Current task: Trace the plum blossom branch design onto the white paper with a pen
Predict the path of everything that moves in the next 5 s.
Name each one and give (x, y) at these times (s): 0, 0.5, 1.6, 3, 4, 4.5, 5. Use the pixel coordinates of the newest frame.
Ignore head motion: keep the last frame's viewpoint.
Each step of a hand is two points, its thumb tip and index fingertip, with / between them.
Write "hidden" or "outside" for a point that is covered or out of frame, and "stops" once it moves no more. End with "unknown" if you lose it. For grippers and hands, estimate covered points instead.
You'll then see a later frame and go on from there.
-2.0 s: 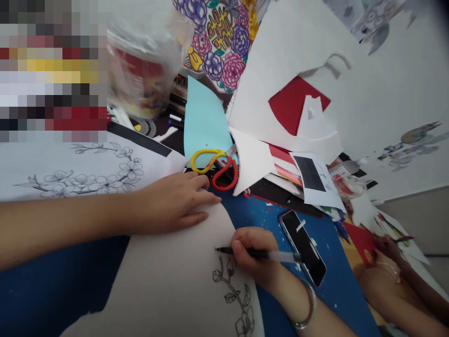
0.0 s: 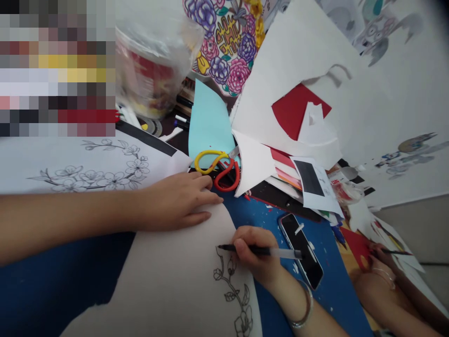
right hand: (235, 239)/(241, 261) (235, 239)/(243, 261) (236, 238)/(246, 261) (239, 240)/(254, 261) (238, 238)/(250, 262) (237, 239)/(248, 260) (241, 236)/(253, 258)

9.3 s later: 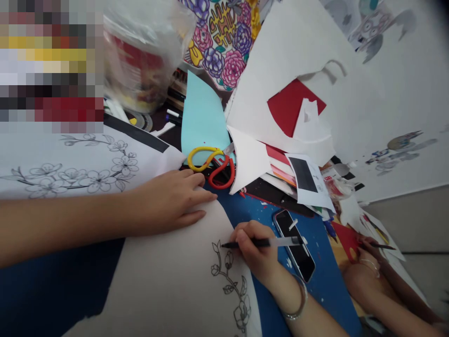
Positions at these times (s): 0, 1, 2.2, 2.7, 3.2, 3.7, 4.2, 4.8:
black pen with clear barrel: (260, 242) (260, 246) (285, 218) (264, 233) (260, 234) (254, 241) stops
right hand: (236, 232)/(249, 253) (237, 235)/(249, 257) (268, 203)/(262, 206) (241, 228)/(240, 227) (234, 225)/(242, 244) (229, 230)/(242, 251) (229, 230)/(241, 252) (229, 230)/(245, 249)

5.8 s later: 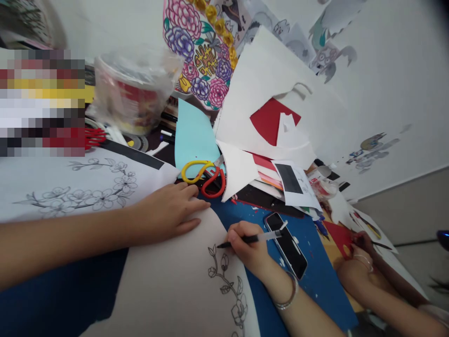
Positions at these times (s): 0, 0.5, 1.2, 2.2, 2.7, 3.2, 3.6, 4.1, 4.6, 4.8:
black pen with clear barrel: (249, 240) (248, 241) (248, 241) (286, 218) (344, 237) (212, 237) (269, 222) (282, 228) (295, 230) (291, 227)
white fan-shaped paper with blossom drawing: (182, 286) (182, 286) (182, 286) (189, 276) (204, 206) (212, 215) (218, 222) (212, 219) (207, 220) (206, 222)
left hand: (198, 219)/(206, 210) (198, 219)/(205, 210) (198, 219)/(206, 210) (199, 213)/(210, 199) (164, 164)/(169, 153) unknown
right hand: (229, 232)/(241, 249) (228, 231)/(240, 250) (228, 233)/(239, 252) (272, 205)/(271, 220) (344, 214)/(331, 209) (195, 217)/(194, 215) (266, 197)/(260, 193) (279, 196)/(273, 197) (284, 194)/(276, 199) (279, 194)/(276, 200)

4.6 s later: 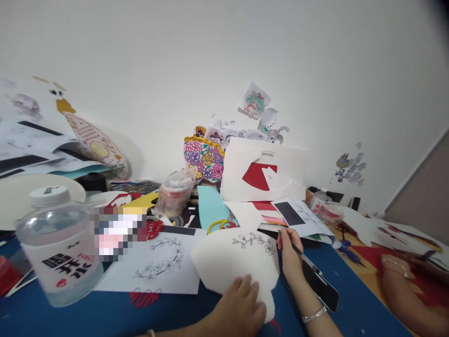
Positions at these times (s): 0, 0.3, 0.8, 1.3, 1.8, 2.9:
black pen with clear barrel: (302, 255) (298, 253) (274, 269) (261, 288) (258, 288) (256, 284)
left hand: (263, 318)/(259, 307) (264, 320)/(260, 306) (265, 327)/(262, 301) (266, 322)/(265, 301) (263, 316)/(263, 302) (261, 309)/(263, 295)
right hand: (282, 228)/(281, 234) (279, 229)/(280, 235) (256, 242)/(257, 247) (243, 261)/(242, 267) (243, 267)/(241, 272) (242, 267)/(238, 269)

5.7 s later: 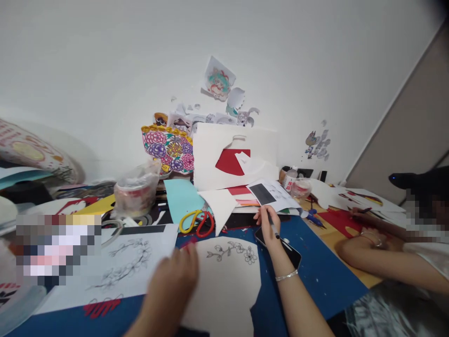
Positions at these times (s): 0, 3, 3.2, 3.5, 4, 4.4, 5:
black pen with clear barrel: (272, 223) (265, 228) stops
red double-happiness paper cutout: (188, 244) (147, 212) stops
red double-happiness paper cutout: (102, 306) hidden (176, 300) (211, 295) (214, 274) (214, 281) (212, 289)
right hand: (262, 205)/(258, 211) (255, 209)/(251, 218) stops

